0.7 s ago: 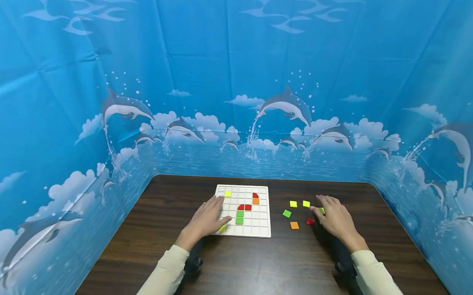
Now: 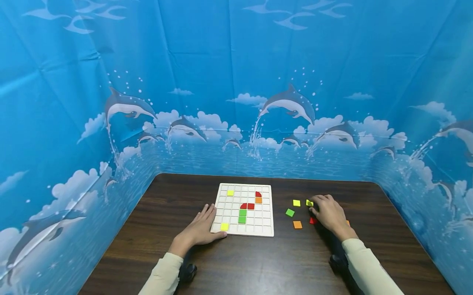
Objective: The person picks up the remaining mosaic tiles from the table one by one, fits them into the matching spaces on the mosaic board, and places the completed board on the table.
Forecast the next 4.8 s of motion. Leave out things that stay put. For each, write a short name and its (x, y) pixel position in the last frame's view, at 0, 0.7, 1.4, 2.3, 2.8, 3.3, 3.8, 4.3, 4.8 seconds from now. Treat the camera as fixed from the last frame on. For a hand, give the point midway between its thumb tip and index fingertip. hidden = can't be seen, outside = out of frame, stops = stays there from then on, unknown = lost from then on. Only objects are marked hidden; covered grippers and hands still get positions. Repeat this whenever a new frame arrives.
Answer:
yellow square mosaic tile: (310, 203) (310, 205) (308, 205) (287, 199) (273, 197) (261, 198) (254, 195) (245, 195) (237, 194)
right hand: (305, 205) (306, 208) (304, 209) (282, 203) (267, 201) (256, 200) (247, 198) (239, 197) (231, 195)

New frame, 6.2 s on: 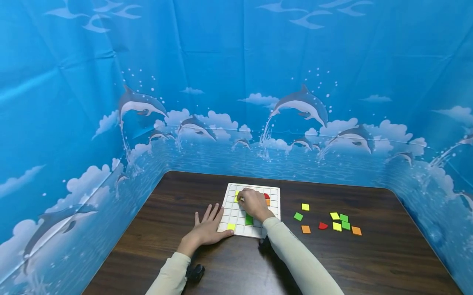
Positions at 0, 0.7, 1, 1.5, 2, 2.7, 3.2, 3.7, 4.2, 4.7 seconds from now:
right hand: (232, 201) (233, 202) (232, 203) (236, 199) (248, 199) (269, 200) (283, 201) (297, 203) (301, 209) (301, 210)

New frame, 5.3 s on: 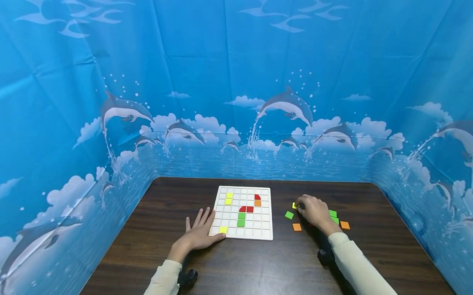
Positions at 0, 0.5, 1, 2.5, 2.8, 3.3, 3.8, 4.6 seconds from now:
yellow square mosaic tile: (295, 205) (293, 204) (280, 202) (245, 200) (240, 201) (232, 203) (227, 205) (226, 207)
right hand: (291, 209) (288, 208) (276, 206) (239, 203) (234, 204) (226, 205) (221, 207) (221, 210)

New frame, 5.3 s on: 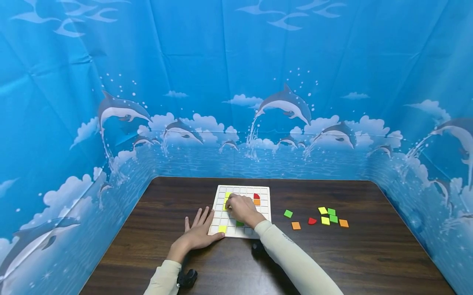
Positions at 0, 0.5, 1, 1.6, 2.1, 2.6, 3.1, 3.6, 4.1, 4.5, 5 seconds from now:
right hand: (221, 210) (224, 209) (231, 206) (243, 206) (254, 207) (266, 205) (281, 206) (301, 202) (316, 205) (318, 212) (316, 213)

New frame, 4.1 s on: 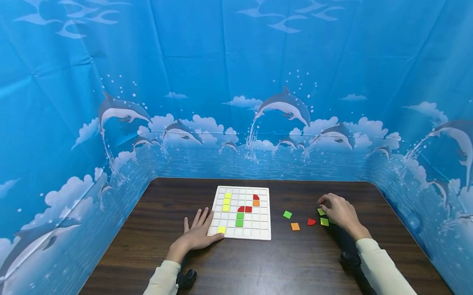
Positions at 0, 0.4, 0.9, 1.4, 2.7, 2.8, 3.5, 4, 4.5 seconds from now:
yellow square mosaic tile: (321, 211) (321, 211) (320, 211) (319, 210) (289, 206) (286, 207) (270, 208) (259, 209) (247, 210)
right hand: (315, 206) (317, 213) (315, 214) (315, 213) (285, 211) (283, 211) (265, 212) (253, 214) (243, 215)

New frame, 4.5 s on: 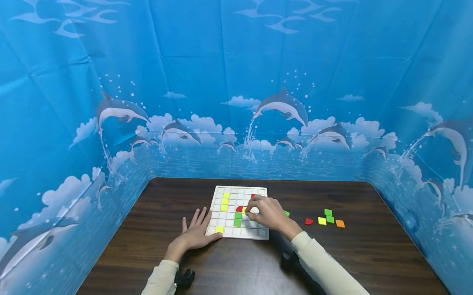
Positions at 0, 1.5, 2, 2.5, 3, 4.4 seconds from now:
yellow square mosaic tile: (245, 210) (225, 212) (222, 213) stops
right hand: (241, 214) (220, 214) (216, 216) (218, 216) (218, 217) (236, 214)

